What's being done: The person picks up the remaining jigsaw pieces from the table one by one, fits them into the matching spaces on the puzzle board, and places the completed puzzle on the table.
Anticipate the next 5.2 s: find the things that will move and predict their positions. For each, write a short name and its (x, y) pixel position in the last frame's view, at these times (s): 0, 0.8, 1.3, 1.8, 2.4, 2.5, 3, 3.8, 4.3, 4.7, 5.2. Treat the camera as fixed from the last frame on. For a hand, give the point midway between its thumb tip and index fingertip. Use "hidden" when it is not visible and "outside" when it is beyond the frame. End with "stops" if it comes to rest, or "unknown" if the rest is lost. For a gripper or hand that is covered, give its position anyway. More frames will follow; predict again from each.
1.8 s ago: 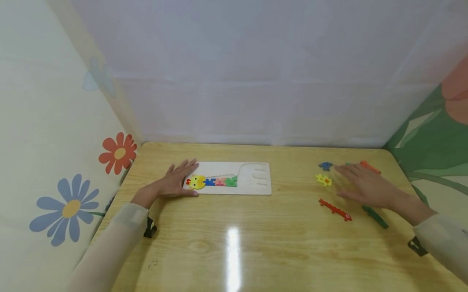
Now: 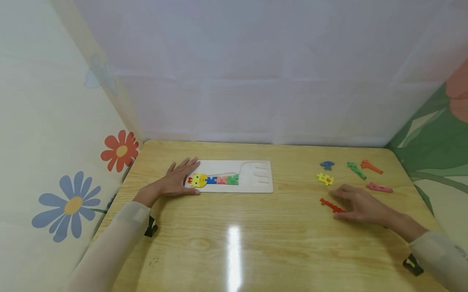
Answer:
long red jigsaw piece: (336, 208) (336, 207) (335, 207) (335, 203) (333, 197) (332, 196) (329, 189) (319, 177) (310, 173) (303, 171) (295, 170)
right hand: (324, 205) (322, 209) (322, 208) (322, 206) (319, 200) (319, 199) (316, 192) (307, 180) (298, 175) (290, 173) (283, 172)

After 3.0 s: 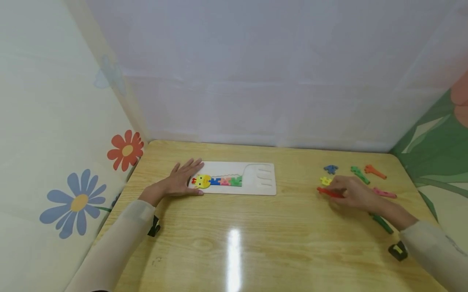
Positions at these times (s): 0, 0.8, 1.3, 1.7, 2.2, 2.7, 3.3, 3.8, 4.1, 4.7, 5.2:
long red jigsaw piece: (332, 193) (322, 181) (313, 176) (306, 174) (299, 173) (291, 171) (281, 171) (273, 171) (269, 171) (258, 169) (252, 170)
right hand: (319, 196) (310, 183) (302, 178) (294, 176) (287, 175) (279, 173) (268, 174) (260, 174) (256, 174) (245, 172) (239, 173)

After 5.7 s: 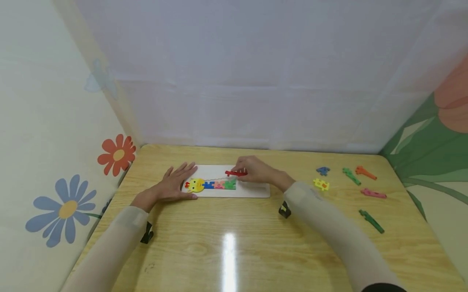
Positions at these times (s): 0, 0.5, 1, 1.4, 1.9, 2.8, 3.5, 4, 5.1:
long red jigsaw piece: (238, 174) (233, 174) (229, 175) (225, 176) (222, 177) (219, 179) stops
right hand: (226, 177) (221, 178) (217, 179) (213, 180) (209, 180) stops

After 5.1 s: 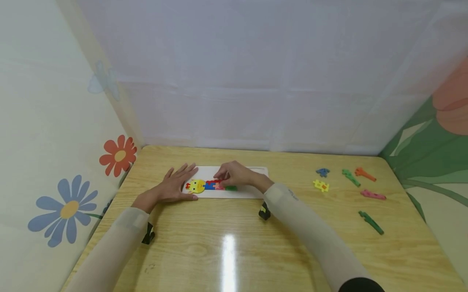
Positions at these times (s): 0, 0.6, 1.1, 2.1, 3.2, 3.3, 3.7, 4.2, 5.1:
right hand: (209, 182) (213, 182) (219, 183) (233, 184) (252, 183) (254, 184) (261, 184) (268, 185) (285, 185)

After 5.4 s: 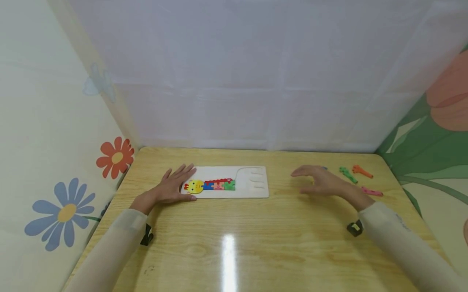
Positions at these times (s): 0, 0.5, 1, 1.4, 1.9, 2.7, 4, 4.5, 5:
right hand: (288, 183) (297, 184) (304, 185) (307, 185) (309, 185) (310, 185) (306, 185) stops

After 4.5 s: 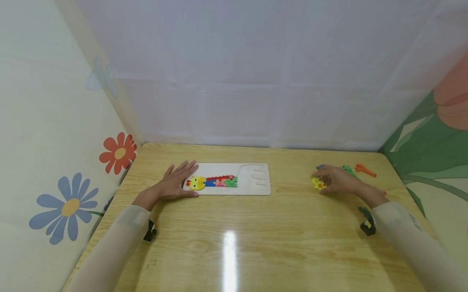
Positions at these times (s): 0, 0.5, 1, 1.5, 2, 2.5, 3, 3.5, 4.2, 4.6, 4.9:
yellow jigsaw piece: (319, 183) (319, 183) (318, 181) (316, 180) (316, 178) (314, 175) (310, 174) (307, 174) (302, 175) (297, 176) (293, 176)
right hand: (308, 185) (308, 184) (307, 183) (306, 181) (305, 179) (304, 177) (300, 175) (297, 175) (292, 176) (287, 177) (282, 177)

